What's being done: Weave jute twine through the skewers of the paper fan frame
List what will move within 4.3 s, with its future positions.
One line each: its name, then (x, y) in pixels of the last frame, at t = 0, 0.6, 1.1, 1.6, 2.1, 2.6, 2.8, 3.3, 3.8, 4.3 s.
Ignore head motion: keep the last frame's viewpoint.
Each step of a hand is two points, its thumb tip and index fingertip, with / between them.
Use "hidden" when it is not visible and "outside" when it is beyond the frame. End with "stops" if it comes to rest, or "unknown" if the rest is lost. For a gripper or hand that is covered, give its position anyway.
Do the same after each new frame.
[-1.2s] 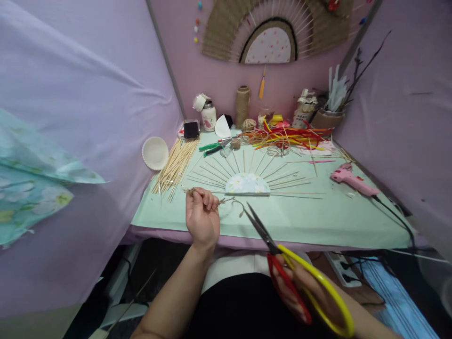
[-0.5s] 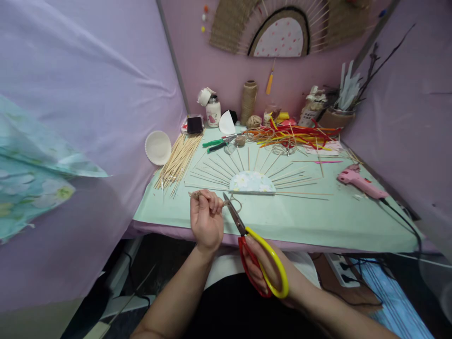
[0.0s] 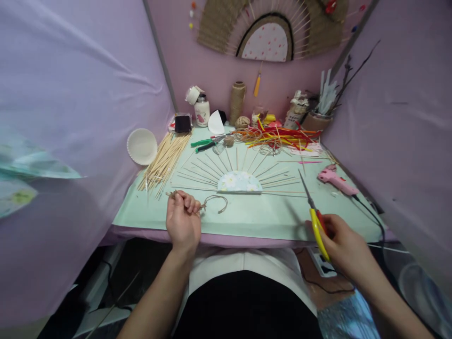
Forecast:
scissors with red and yellow handles: (315, 217) (323, 201) (327, 211) stops
bundle of cut jute twine strands: (186, 201) (184, 202) (190, 209) (204, 202) (205, 202) (201, 200) (198, 197) (191, 195) (218, 203) (222, 207)
short piece of jute twine: (218, 198) (218, 198) hidden hidden hidden (220, 204) (222, 204) (214, 206) (233, 213) (241, 210)
left hand: (180, 191)/(185, 197) (178, 191)/(182, 197) (186, 195)/(189, 202) (205, 197)/(207, 197) (202, 194)/(205, 197) (188, 187)/(192, 191) (188, 186)/(191, 190) (184, 184)/(187, 190) (207, 190)/(210, 195) (220, 194)/(222, 196)
right hand: (307, 223)/(315, 226) (312, 198)/(316, 195) (206, 197)/(207, 198) (211, 203)/(213, 210) (211, 205)/(210, 207) (228, 205)/(224, 207) (232, 204)/(229, 207) (261, 209)/(257, 204) (243, 211)/(236, 226) (246, 205)/(246, 211)

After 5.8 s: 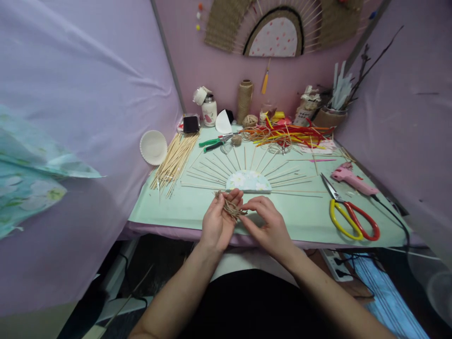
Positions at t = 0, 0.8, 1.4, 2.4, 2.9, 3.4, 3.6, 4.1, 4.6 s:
scissors with red and yellow handles: (347, 211) (347, 211) (347, 211) (347, 211) (344, 212) (290, 265) (277, 257) (272, 245) (354, 214)
bundle of cut jute twine strands: (230, 207) (236, 213) (244, 215) (237, 212) (236, 206) (235, 201) (231, 200) (237, 207) (241, 208)
left hand: (223, 193)/(227, 195) (233, 196)/(235, 198) (250, 202)/(252, 206) (244, 199)/(244, 204) (239, 197)/(243, 200) (239, 196)/(240, 199) (235, 199)/(232, 199) (242, 208)/(238, 204) (245, 199)/(245, 201)
right hand: (243, 215)/(240, 210) (257, 206)/(253, 206) (250, 203)/(248, 206) (322, 201)/(322, 201) (346, 215)/(356, 220) (292, 261)/(278, 271) (270, 246)/(265, 268) (263, 232)/(270, 269) (347, 215)/(359, 220)

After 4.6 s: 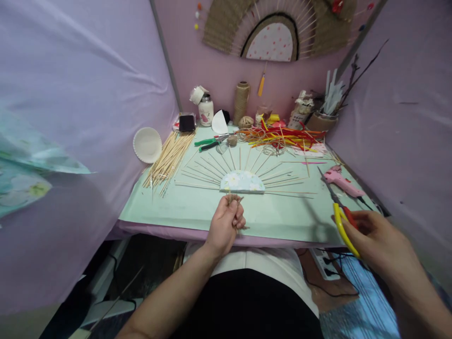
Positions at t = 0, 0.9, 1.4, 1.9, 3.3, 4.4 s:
scissors with red and yellow handles: (341, 215) (334, 206) stops
bundle of cut jute twine strands: (234, 207) (238, 229) (234, 217) (228, 188) (219, 203) (218, 198)
left hand: (238, 199)/(239, 201) (252, 215)/(250, 224) (240, 197)/(244, 210) (234, 177)/(233, 188) (223, 183)/(226, 187) (223, 187)/(225, 193)
right hand: (335, 216)/(346, 220) (248, 221)/(237, 192) (241, 201)/(238, 202) (234, 178)/(233, 182) (224, 187)/(224, 191) (223, 188)/(221, 189)

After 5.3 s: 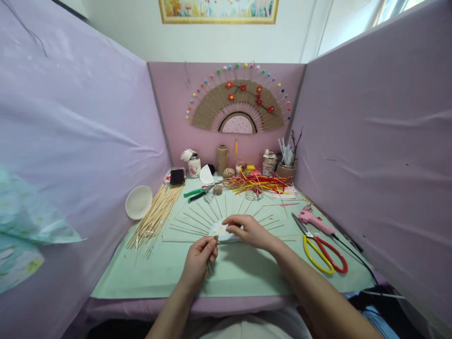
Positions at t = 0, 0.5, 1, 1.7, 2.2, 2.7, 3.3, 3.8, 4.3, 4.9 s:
bundle of cut jute twine strands: (211, 256) (209, 258) (206, 260) (202, 262) (204, 261) (204, 262) (205, 260) (206, 261) (199, 258) (184, 187)
small ball of jute twine: (218, 189) (218, 189) (218, 189) (218, 189) (218, 189) (220, 176) (222, 158) (209, 70) (190, 72) (173, 58)
left hand: (216, 239)/(219, 245) (214, 240)/(216, 249) (208, 241)/(212, 248) (204, 240)/(209, 248) (205, 241)/(209, 248) (205, 240)/(209, 248) (206, 242)/(210, 248) (207, 242)/(210, 247) (200, 238)/(204, 244) (185, 175)/(187, 178)
right hand: (227, 227)/(222, 227) (255, 180)/(254, 184) (228, 181)/(229, 180) (235, 161)/(236, 162) (252, 144)/(250, 144) unknown

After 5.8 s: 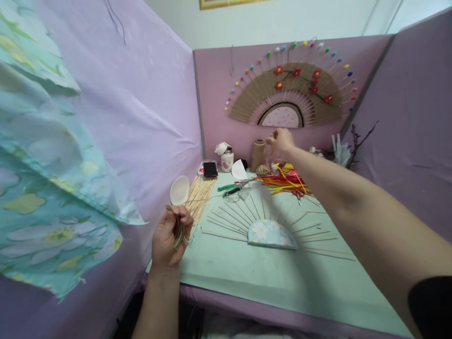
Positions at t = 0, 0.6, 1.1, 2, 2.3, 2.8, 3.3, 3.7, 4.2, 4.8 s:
bundle of cut jute twine strands: (178, 226) (175, 236) (179, 239) (230, 211) (230, 210) (229, 212) (226, 208) (220, 209) (229, 215) (222, 217)
small ball of jute twine: (272, 143) hidden hidden hidden hidden hidden hidden (269, 190) stops
left hand: (173, 210)/(176, 214) (166, 213)/(169, 223) (180, 223)/(181, 228) (236, 193)/(235, 199) (237, 197)/(231, 205) (236, 199)/(237, 207) (230, 191)/(231, 198) (219, 190)/(220, 193) (226, 197)/(229, 200) (222, 201)/(224, 202)
right hand: (267, 139)/(268, 139) (227, 201)/(222, 189) (220, 196)/(221, 202) (241, 193)/(248, 199) (244, 192)/(250, 198) (246, 190)/(249, 197) (239, 187)/(242, 193) (248, 200)/(244, 197) (239, 233)/(236, 225) (258, 239)/(259, 244)

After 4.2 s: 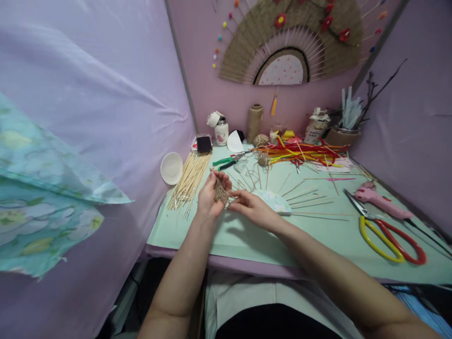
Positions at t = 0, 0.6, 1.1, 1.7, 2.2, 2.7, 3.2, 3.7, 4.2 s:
bundle of cut jute twine strands: (220, 188) (212, 190) (221, 193) (221, 198) (233, 204) (224, 199) (233, 187) (233, 179) (238, 183)
left hand: (216, 170)/(218, 173) (212, 175)/(213, 175) (224, 181)/(225, 184) (221, 184)/(223, 186) (237, 183)/(238, 189) (228, 184)/(229, 191) (240, 172)/(243, 178) (239, 171)/(239, 179) (243, 176)/(243, 182)
right hand: (229, 204)/(227, 197) (248, 208)/(250, 213) (255, 201)/(255, 200) (269, 184)/(268, 183) (242, 204)/(241, 206) (254, 185)/(254, 190) (254, 184)/(255, 187) (261, 168)/(253, 181) (254, 179)/(257, 187)

